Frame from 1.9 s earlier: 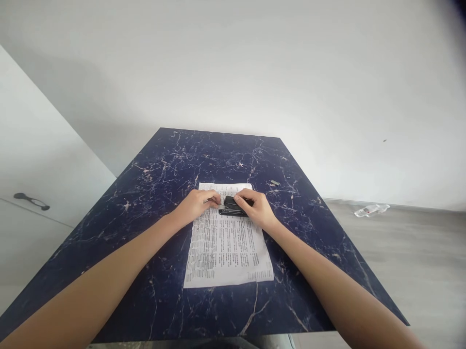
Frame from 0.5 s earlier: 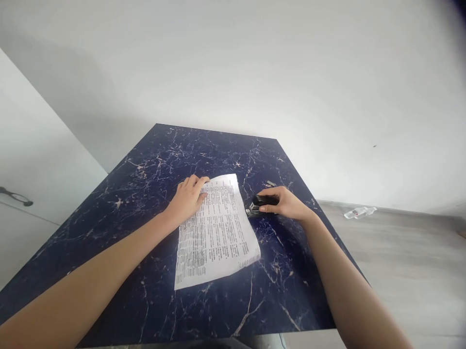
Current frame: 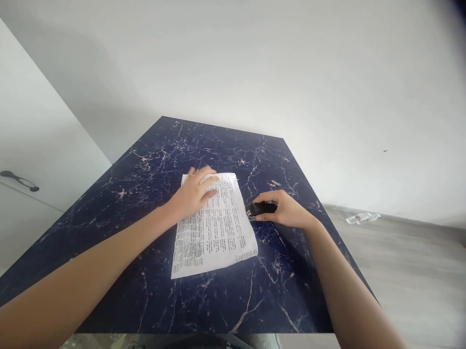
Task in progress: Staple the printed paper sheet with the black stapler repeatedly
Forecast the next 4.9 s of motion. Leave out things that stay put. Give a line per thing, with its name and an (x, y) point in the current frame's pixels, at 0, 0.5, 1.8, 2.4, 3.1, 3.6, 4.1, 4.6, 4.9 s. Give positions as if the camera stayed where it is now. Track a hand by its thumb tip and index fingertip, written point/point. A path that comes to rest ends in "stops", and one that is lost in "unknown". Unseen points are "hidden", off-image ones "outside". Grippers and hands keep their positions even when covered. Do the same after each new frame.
printed paper sheet: (213, 223) (210, 223) (206, 221) (206, 221) (208, 222) (254, 234) (272, 239) (196, 229) (161, 229)
black stapler with orange button: (263, 209) (263, 211) (244, 218) (244, 218) (238, 196) (265, 230) (287, 242) (212, 218) (182, 215)
small strip of staples: (276, 183) (276, 183) (276, 183) (276, 183) (276, 183) (276, 183) (274, 183) (238, 175) (216, 170)
left hand: (215, 194)/(222, 185) (228, 236)/(245, 224) (225, 235)/(237, 209) (226, 236)/(235, 205) (206, 183)/(209, 186) (200, 176)/(203, 179) (193, 171)/(196, 174) (120, 151)/(119, 155) (123, 149)/(120, 156)
right hand: (256, 219)/(251, 210) (257, 219)/(252, 213) (241, 205)/(238, 215) (237, 212)/(236, 215) (237, 203)/(237, 195) (265, 241)/(258, 224) (271, 202)/(273, 184) (185, 187)/(201, 166) (157, 184)/(165, 165)

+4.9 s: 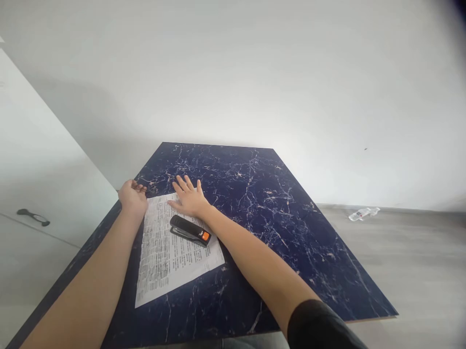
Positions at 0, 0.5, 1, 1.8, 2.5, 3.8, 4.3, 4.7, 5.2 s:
printed paper sheet: (173, 246) (224, 239) (234, 236) (230, 229) stops
black stapler with orange button: (191, 231) (235, 235) (240, 233) (234, 211) (233, 207) (235, 212) stops
small strip of staples: (218, 186) (185, 182) (185, 182) (185, 182) (185, 182) hidden hidden (191, 193) (201, 191)
small strip of staples: hidden hidden hidden hidden hidden (254, 191) (269, 186) stops
left hand: (134, 177)/(132, 184) (151, 180)/(153, 183) (201, 197)/(207, 199) (205, 195)/(211, 196) (201, 191)/(212, 193) (193, 192)/(193, 191) (185, 194)/(187, 191) (190, 193)/(191, 194) (202, 194)/(204, 191)
right hand: (166, 205)/(172, 186) (218, 214)/(210, 201) (241, 247)/(242, 234) (250, 211)/(235, 202) (245, 215)/(234, 207) (259, 194)/(256, 194) (272, 188)/(269, 187) (274, 187)/(272, 181) (274, 189)/(269, 185)

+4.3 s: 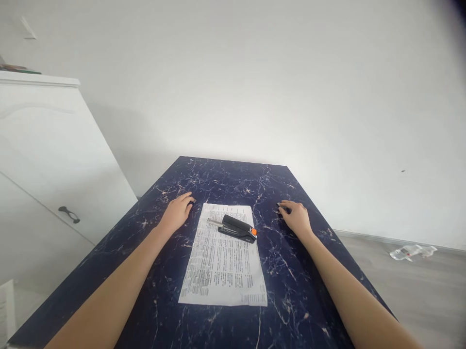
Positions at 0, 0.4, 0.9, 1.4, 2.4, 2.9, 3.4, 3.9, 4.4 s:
small strip of staples: hidden (197, 204) (206, 204) (215, 221) (216, 222) (216, 222) (214, 221) hidden hidden
left hand: (192, 205)/(195, 203) (196, 204)/(198, 206) (206, 206)/(209, 204) (213, 222)/(216, 218) (213, 223)/(217, 221) (213, 223)/(216, 221) (210, 224)/(215, 222) (216, 228)/(216, 231) (225, 232)/(222, 231)
right hand: (282, 207)/(279, 206) (285, 206)/(283, 199) (284, 208)/(278, 203) (284, 209)/(277, 206) (283, 209)/(276, 209) (282, 210)/(275, 210) (282, 209)/(275, 210) (236, 234)/(234, 229) (233, 235)/(232, 229)

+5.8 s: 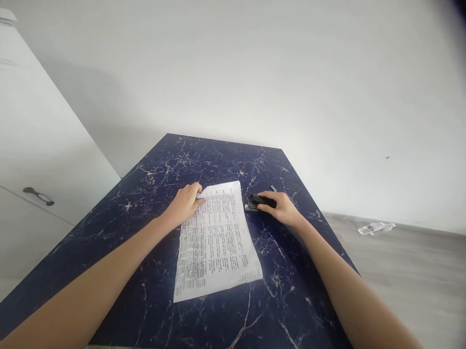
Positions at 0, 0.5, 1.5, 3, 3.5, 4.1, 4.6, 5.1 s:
printed paper sheet: (216, 238) (216, 237) (209, 238) (214, 238) (267, 253) (269, 251) (185, 244) (188, 243)
black stapler with orange button: (261, 204) (253, 220) (250, 219) (234, 210) (278, 242) (286, 246) (202, 226) (205, 230)
left hand: (203, 200)/(201, 196) (202, 198)/(200, 195) (225, 241)/(234, 214) (204, 194)/(210, 193) (197, 189)/(201, 192) (188, 183)/(193, 188) (183, 185)/(187, 189) (169, 180)/(176, 186)
right hand: (259, 205)/(256, 199) (248, 226)/(243, 220) (267, 196)/(255, 197) (235, 215)/(236, 210) (274, 247)/(271, 238) (249, 201)/(258, 186) (182, 189)/(192, 176) (188, 205)/(183, 195)

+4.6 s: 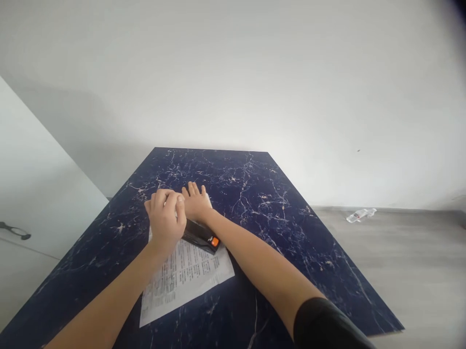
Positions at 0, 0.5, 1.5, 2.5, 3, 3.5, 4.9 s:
printed paper sheet: (185, 257) (188, 256) (232, 251) (228, 245) stops
black stapler with orange button: (200, 237) (204, 240) (244, 230) (227, 211) (228, 210) (223, 217) (229, 211)
left hand: (178, 198)/(182, 201) (163, 195)/(170, 199) (212, 235)/(218, 223) (208, 221)/(210, 214) (196, 199)/(198, 197) (207, 209)/(207, 209) (184, 200)/(186, 199)
right hand: (176, 201)/(184, 187) (184, 217)/(178, 207) (249, 233)/(246, 228) (243, 209)/(230, 200) (239, 214)/(230, 209) (236, 222)/(225, 222) (267, 192)/(262, 192)

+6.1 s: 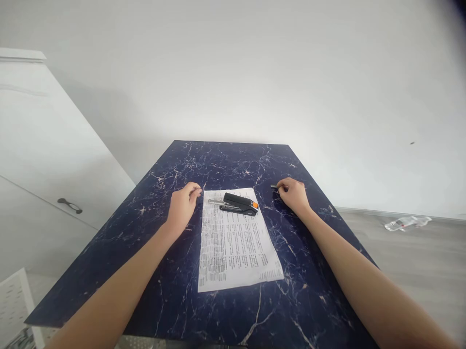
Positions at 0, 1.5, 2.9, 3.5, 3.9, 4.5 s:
small strip of staples: (201, 189) (220, 202) (221, 200) (221, 202) (221, 202) hidden
left hand: (200, 190)/(203, 190) (220, 203)/(218, 201) (220, 203)/(221, 204) (220, 203)/(222, 204) (220, 202)/(221, 204) (211, 191)/(216, 189)

